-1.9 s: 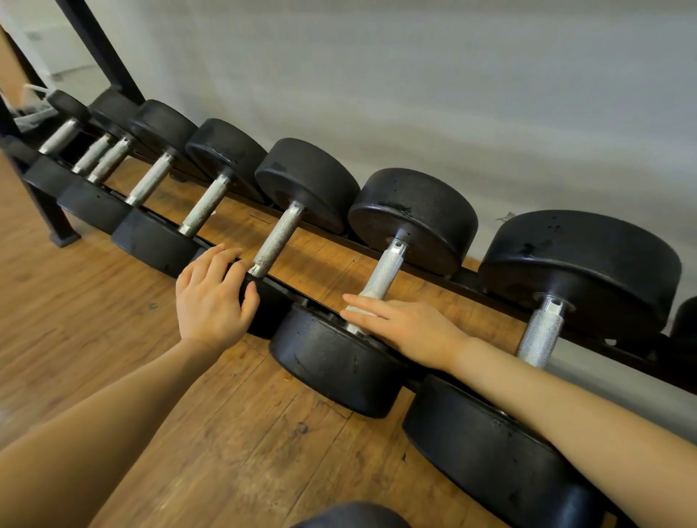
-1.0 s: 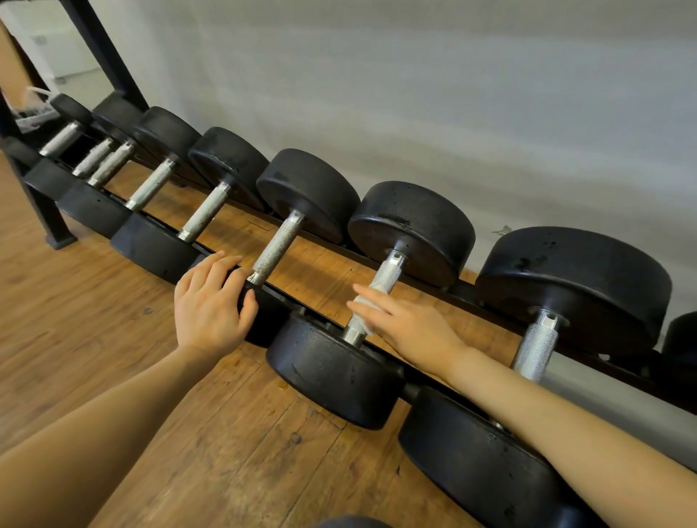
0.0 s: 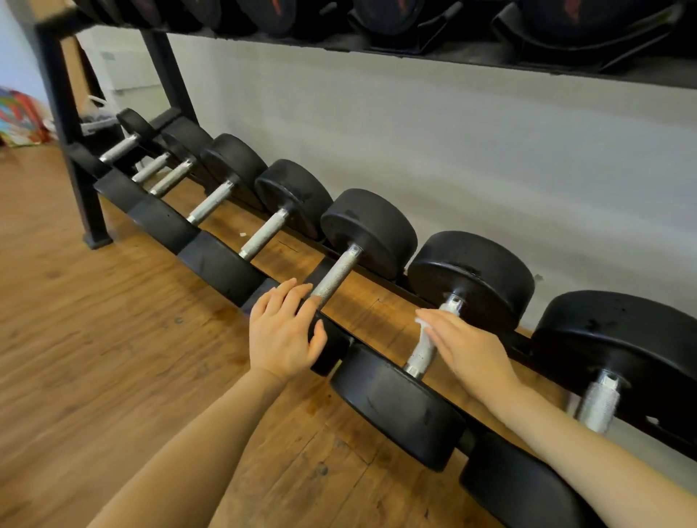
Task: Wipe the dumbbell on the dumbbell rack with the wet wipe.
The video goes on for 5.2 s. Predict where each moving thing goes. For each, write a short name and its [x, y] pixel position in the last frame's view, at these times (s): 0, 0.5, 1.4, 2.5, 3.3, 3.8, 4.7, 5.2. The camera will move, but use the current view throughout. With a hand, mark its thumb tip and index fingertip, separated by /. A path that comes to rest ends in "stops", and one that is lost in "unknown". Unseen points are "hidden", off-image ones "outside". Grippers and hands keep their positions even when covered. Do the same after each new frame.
white wet wipe: [425, 329] [344, 272] [348, 262] [346, 252] [338, 260] [342, 255] [343, 256] [348, 256]
left hand: [317, 318]/[314, 301] [267, 280]/[267, 256] [239, 243]/[235, 227] [238, 245]/[233, 238] [238, 246]/[234, 241] [239, 247]/[234, 241] [232, 253]/[229, 235] [233, 253]/[229, 235]
right hand: [425, 345]/[416, 316] [348, 277]/[345, 255] [348, 271]/[352, 255] [348, 263]/[350, 249] [341, 268]/[338, 251] [342, 262]/[341, 247] [345, 270]/[344, 249] [346, 269]/[346, 253]

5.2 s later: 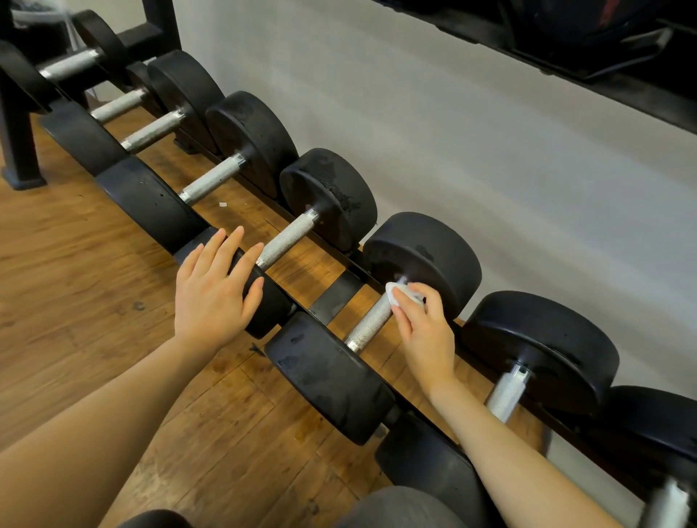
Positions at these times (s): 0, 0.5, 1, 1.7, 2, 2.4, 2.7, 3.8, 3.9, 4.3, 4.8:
right hand: [395, 310]/[395, 287] [398, 307]/[399, 285] [398, 306]/[396, 286] [399, 312]/[397, 297] [397, 317]/[395, 298] [396, 318]/[394, 293] [392, 326]/[393, 298] [397, 316]/[397, 292] [392, 316]/[395, 294] [394, 315]/[391, 294] [393, 317]/[392, 302]

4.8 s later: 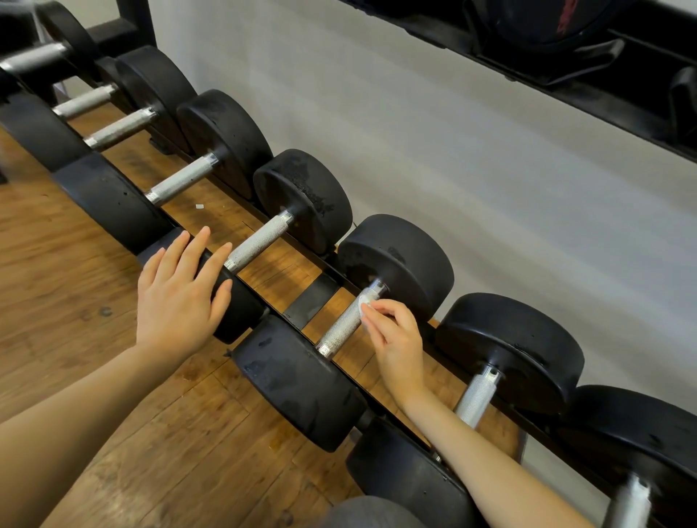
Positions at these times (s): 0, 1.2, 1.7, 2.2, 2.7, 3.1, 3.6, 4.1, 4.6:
white wet wipe: [365, 304] [361, 296] [346, 306] [339, 322] [326, 340] [330, 334] [339, 319] [339, 319] [338, 325]
right hand: [366, 319]/[365, 304] [362, 310]/[360, 293] [349, 319]/[344, 306] [343, 323]/[338, 313] [329, 339]/[324, 329] [336, 338]/[330, 323] [344, 334]/[338, 316] [347, 334]/[340, 314] [342, 340]/[336, 318]

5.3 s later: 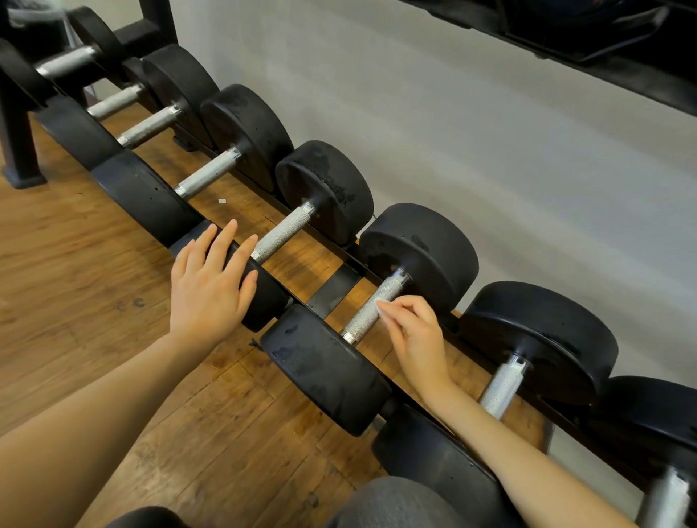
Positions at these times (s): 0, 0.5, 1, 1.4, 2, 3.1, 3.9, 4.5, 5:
white wet wipe: [380, 306] [362, 326] [357, 326] [353, 327] [346, 333] [346, 333] [355, 328] [357, 329] [374, 309]
right hand: [381, 318]/[376, 302] [368, 337]/[361, 318] [359, 340]/[359, 331] [358, 336]/[352, 329] [350, 335]/[342, 323] [355, 338]/[341, 326] [356, 339]/[356, 334] [358, 345]/[355, 341] [376, 320]/[370, 304]

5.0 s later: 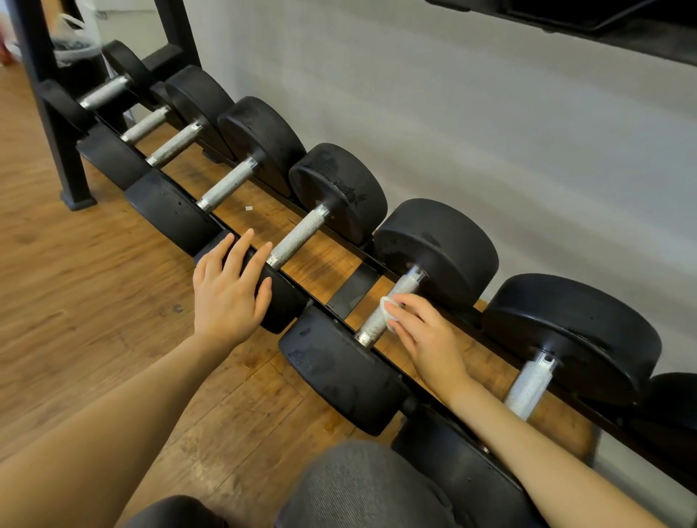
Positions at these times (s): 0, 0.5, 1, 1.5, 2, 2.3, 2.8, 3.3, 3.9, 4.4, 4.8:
white wet wipe: [389, 308] [389, 304] [325, 237] [306, 226] [309, 220] [309, 218] [308, 215] [307, 217] [302, 223] [310, 220] hidden
left hand: [266, 274]/[261, 246] [269, 275]/[263, 248] [260, 252]/[249, 222] [261, 249]/[247, 227] [257, 246]/[248, 229] [215, 204]/[195, 180] [200, 201]/[178, 179] [210, 197]/[177, 179] [211, 198]/[179, 179] [211, 198]/[173, 176] [207, 205]/[159, 176]
right hand: [391, 319]/[384, 303] [393, 313]/[388, 293] [329, 238]/[327, 227] [308, 239]/[307, 219] [310, 230]/[310, 211] [312, 229]/[311, 211] [308, 222]/[308, 211] [306, 227]/[308, 215] [307, 239]/[300, 220] [314, 234]/[308, 213] [313, 249]/[300, 224]

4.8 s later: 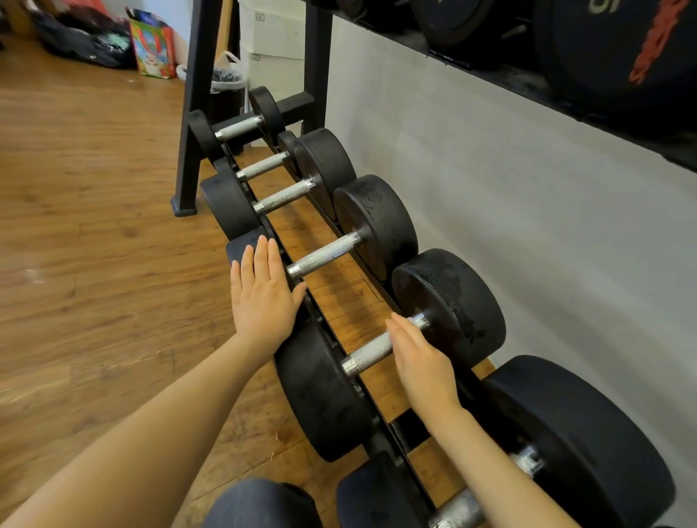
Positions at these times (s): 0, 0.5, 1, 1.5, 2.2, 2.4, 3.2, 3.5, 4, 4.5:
white wet wipe: hidden hidden hidden [396, 326] [405, 326] [402, 326] [408, 325] stops
left hand: [301, 280]/[266, 240] [298, 290]/[268, 246] [297, 290]/[269, 247] [296, 291]/[268, 250] [296, 292]/[269, 249] [296, 292]/[269, 248] [294, 292]/[268, 249] [294, 292]/[269, 249] [294, 293]/[270, 247] [331, 288]/[331, 257]
right hand: [396, 356]/[390, 324] [397, 348]/[395, 320] [397, 333]/[399, 315] [397, 336]/[397, 317] [400, 344]/[410, 318] [403, 343]/[413, 323] [406, 341]/[407, 324] [410, 341]/[415, 327] [407, 342]/[409, 329] [406, 342]/[409, 334]

